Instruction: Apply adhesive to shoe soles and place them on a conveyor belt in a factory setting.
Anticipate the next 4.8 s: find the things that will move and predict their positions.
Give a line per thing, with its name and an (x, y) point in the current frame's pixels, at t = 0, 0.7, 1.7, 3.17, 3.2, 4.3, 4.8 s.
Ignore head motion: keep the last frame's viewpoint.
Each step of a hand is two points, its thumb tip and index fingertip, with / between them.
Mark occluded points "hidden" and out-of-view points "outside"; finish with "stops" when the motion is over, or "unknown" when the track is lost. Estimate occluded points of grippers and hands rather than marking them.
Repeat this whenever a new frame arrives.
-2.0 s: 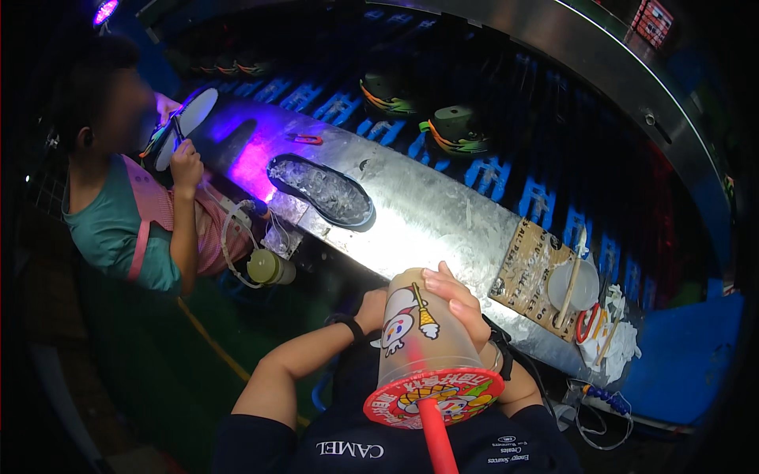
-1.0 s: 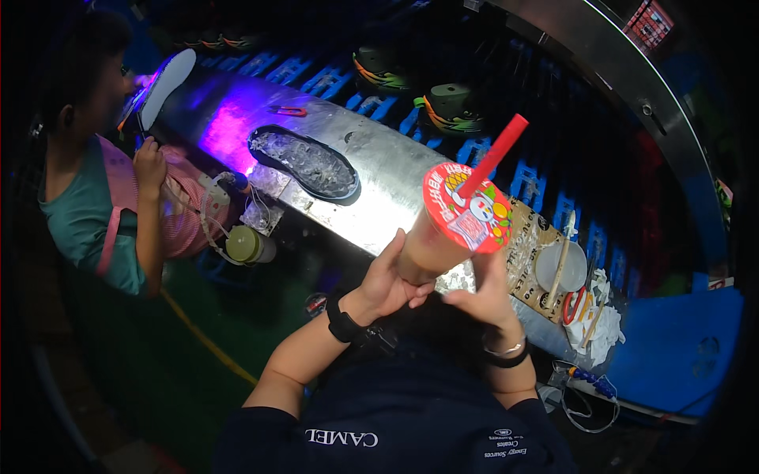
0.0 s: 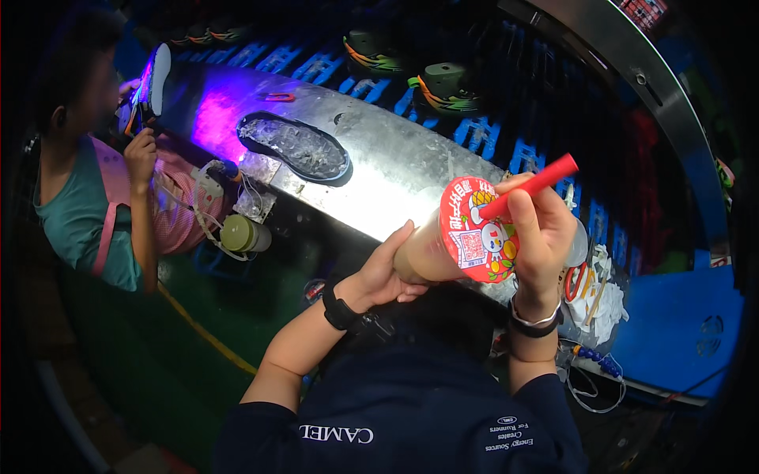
plastic drink cup with red lid and straw: (457, 241) (433, 315) (418, 328) (367, 331) (369, 331) (361, 344) (358, 340)
left hand: (405, 220)/(445, 257) (402, 249)/(440, 269) (385, 274)/(431, 288) (312, 275)/(375, 258) (314, 277)/(377, 260) (318, 288)/(381, 272) (319, 281)/(381, 273)
right hand: (515, 196)/(501, 194) (454, 361)/(469, 332) (439, 401)/(449, 373) (424, 432)/(447, 367) (417, 439)/(433, 389) (375, 437)/(377, 441) (399, 414)/(375, 421)

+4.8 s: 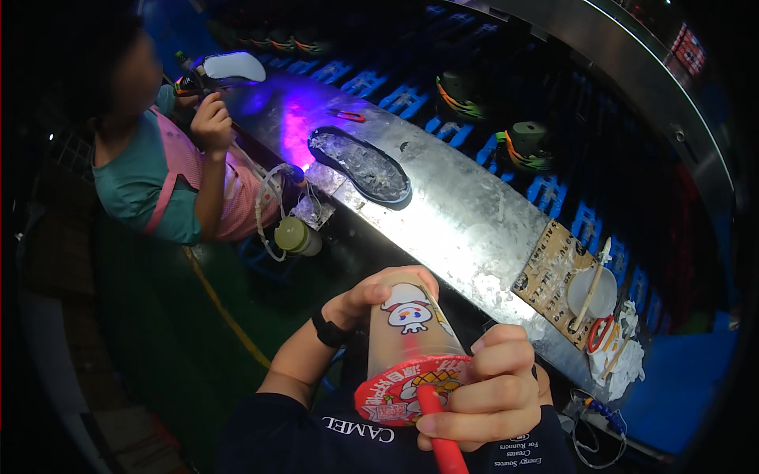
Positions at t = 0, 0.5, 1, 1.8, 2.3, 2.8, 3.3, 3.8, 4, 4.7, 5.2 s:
plastic drink cup with red lid and straw: (412, 350) (410, 348) (406, 348) (408, 346) (408, 346) (413, 334) (425, 312) (425, 325) (417, 342) (377, 357) (368, 345)
left hand: (384, 293)/(434, 297) (386, 292)/(435, 299) (380, 290)/(431, 297) (384, 295)/(432, 295) (384, 295)/(432, 297) (391, 275)/(435, 294) (403, 254)/(444, 276) (400, 264)/(446, 285) (389, 277)/(444, 295) (353, 296)/(421, 295) (346, 288)/(415, 288)
right hand: (438, 418)/(424, 416) (421, 431)/(422, 421) (401, 433)/(408, 428) (421, 434)/(421, 432) (426, 429)/(420, 432) (440, 392)/(435, 369) (445, 332)/(446, 311) (451, 367)/(439, 360) (428, 399)/(420, 416) outside/(374, 466) outside/(362, 454)

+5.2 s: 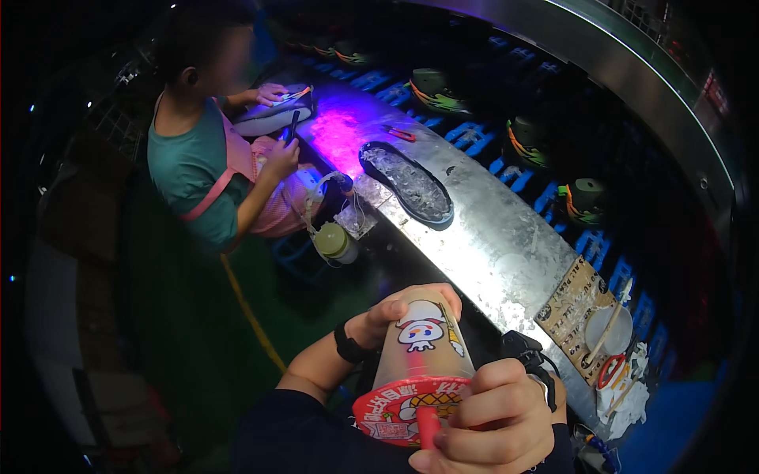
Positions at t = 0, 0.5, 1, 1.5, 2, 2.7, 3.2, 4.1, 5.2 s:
plastic drink cup with red lid and straw: (420, 367) (421, 375) (419, 373) (419, 369) (421, 368) (424, 361) (431, 331) (443, 320) (418, 313)
left hand: (400, 310)/(458, 314) (403, 315)/(457, 318) (400, 317)/(455, 317) (400, 314)/(455, 315) (400, 313)/(454, 316) (403, 303)/(455, 311) (423, 284)/(448, 313) (436, 328)/(447, 322) (434, 311)/(444, 323)
right hand: outside/(416, 464) (415, 451)/(421, 466) outside/(416, 463) outside/(420, 457) outside/(426, 460) (444, 446)/(436, 434) (487, 326)/(483, 316) (462, 326)/(459, 323) (470, 329)/(470, 328)

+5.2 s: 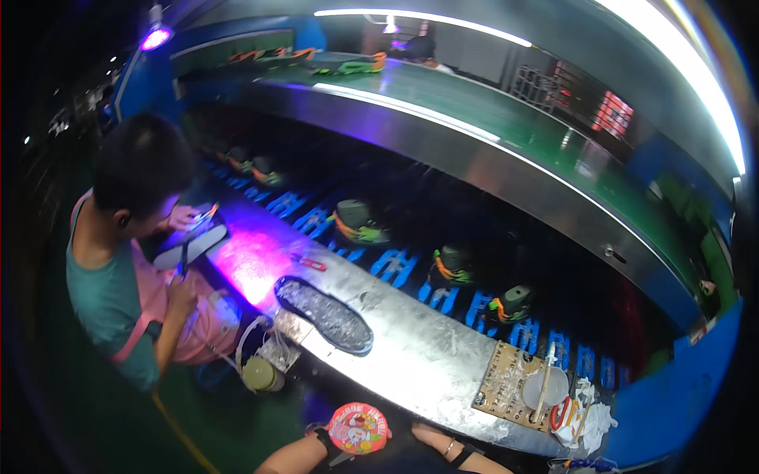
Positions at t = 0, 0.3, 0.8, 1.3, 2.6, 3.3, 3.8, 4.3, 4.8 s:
right hand: (412, 429)/(411, 428) (423, 439)/(413, 437) (431, 385)/(434, 343) (317, 311)/(305, 278) (456, 444)/(468, 447) (453, 439)/(464, 443) stops

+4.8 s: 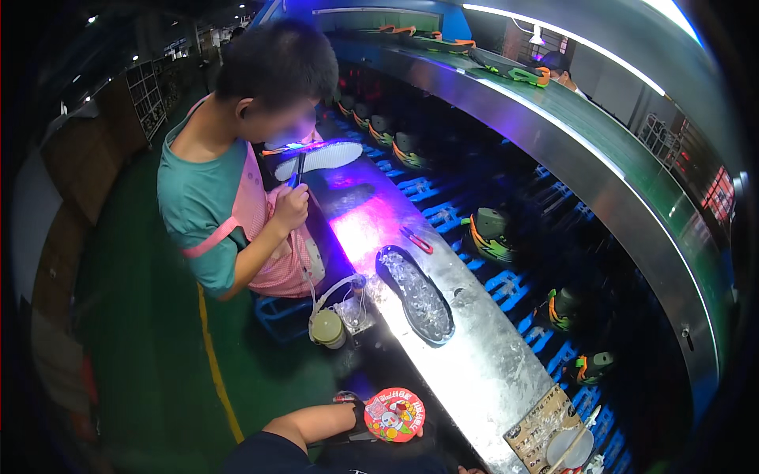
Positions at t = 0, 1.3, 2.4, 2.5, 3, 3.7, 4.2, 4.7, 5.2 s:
plastic drink cup with red lid and straw: (394, 415) (398, 412) (395, 411) (395, 411) (389, 412) (392, 413) (394, 411) (390, 418) (454, 423)
left hand: (410, 416)/(422, 429) (411, 413)/(424, 425) (414, 409)/(421, 423) (415, 407)/(421, 422) (410, 415)/(417, 429) (414, 402)/(415, 428) (407, 412)/(416, 421) (406, 398)/(408, 424) (437, 363)/(476, 382)

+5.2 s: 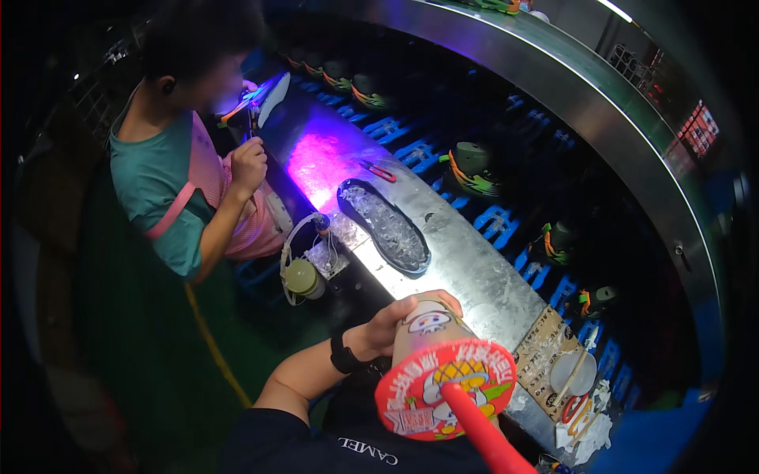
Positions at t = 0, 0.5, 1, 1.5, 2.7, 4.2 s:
plastic drink cup with red lid and straw: (439, 367) (422, 380) (420, 377) (420, 370) (438, 384) (432, 373)
left hand: (407, 298)/(458, 316) (392, 323)/(453, 325) (384, 317)/(445, 314) (381, 312)/(443, 307) (410, 324)/(455, 334) (391, 316)/(451, 305)

